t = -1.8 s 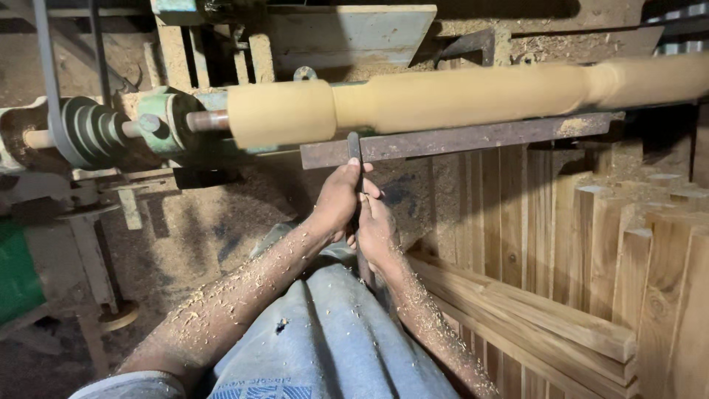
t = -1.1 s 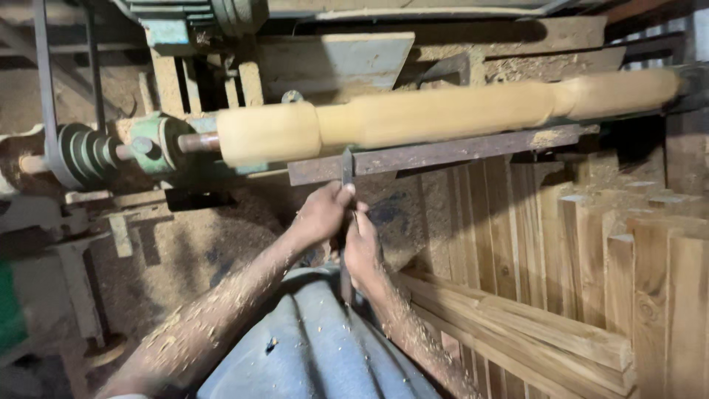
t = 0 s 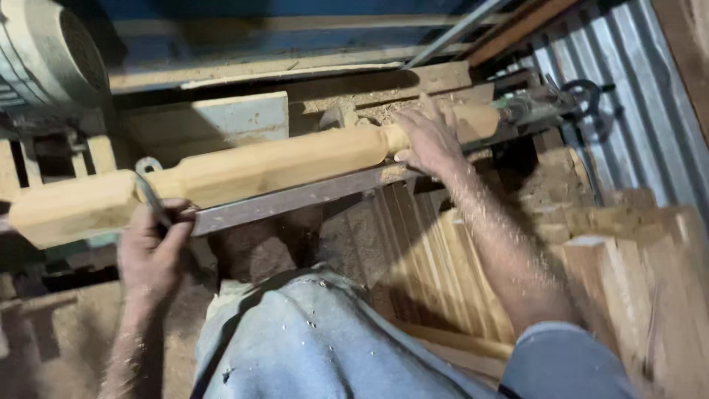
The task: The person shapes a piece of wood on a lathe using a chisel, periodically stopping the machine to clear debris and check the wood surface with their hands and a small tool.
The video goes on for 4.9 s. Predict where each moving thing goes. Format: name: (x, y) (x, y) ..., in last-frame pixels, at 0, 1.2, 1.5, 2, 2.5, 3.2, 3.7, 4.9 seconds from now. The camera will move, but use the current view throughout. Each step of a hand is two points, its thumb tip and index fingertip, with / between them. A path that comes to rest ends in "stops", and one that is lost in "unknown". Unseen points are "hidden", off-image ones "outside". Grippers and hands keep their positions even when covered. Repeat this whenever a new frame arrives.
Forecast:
narrow metal turning chisel: (172, 229) (178, 262) (183, 277) (184, 305) (187, 355) (207, 357) (219, 380) outside
long partly turned wooden post: (271, 168) (307, 148) (297, 151) (285, 154) (281, 159) (275, 161) (292, 166) (300, 155)
left hand: (190, 223)/(187, 205) (191, 235)/(183, 228) (187, 250)/(181, 243) (184, 275)/(178, 271) (184, 321)/(176, 318) (208, 326)/(204, 329) (217, 351)/(211, 347) outside
right hand: (400, 150)/(400, 113) (404, 178)/(401, 162) (449, 101)/(441, 98) (427, 69)/(416, 89) (429, 102)/(426, 111) (416, 95)/(426, 101) (404, 99)/(421, 105) (215, 315)/(214, 302)

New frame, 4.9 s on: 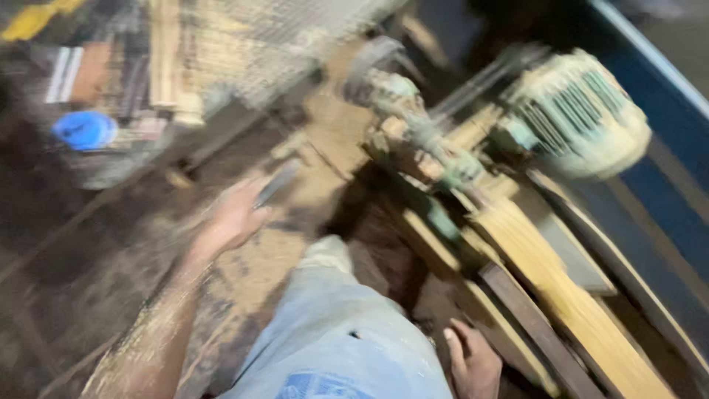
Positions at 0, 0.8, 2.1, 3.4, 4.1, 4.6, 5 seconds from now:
wide dark flat chisel: hidden (138, 43) (148, 46) (189, 50) (159, 37) (241, 112) (331, 195)
left hand: (265, 210)/(266, 183) (229, 81)/(214, 73) (198, 73)/(190, 56) (189, 87)/(180, 69) (178, 92)/(180, 91) (208, 96)/(208, 91) unknown
right hand: (455, 331)/(459, 321) (542, 94)/(551, 95) (234, 120)/(213, 91) (243, 109)/(243, 81) (208, 107)/(206, 97) (159, 98)/(139, 75) (187, 155)/(193, 126)

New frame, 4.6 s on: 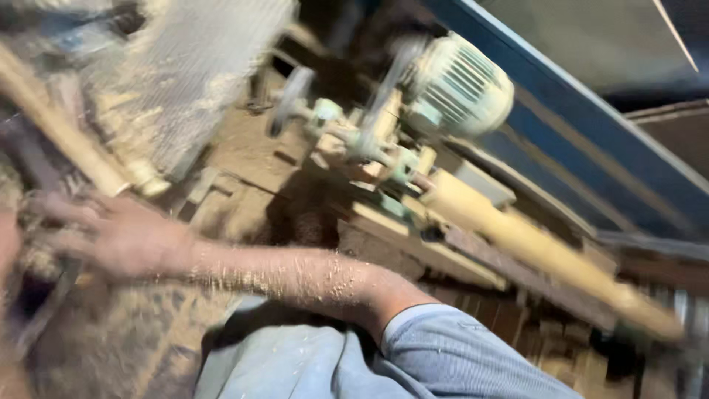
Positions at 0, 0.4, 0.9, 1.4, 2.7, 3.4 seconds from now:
wide dark flat chisel: (226, 229) (368, 267) (537, 312) (626, 357) (522, 325) (504, 316)
right hand: (89, 252)/(47, 240) (215, 311)/(188, 274) (510, 318)/(496, 304) (568, 353)/(558, 340) (500, 337)/(489, 334) (478, 325)/(473, 314)

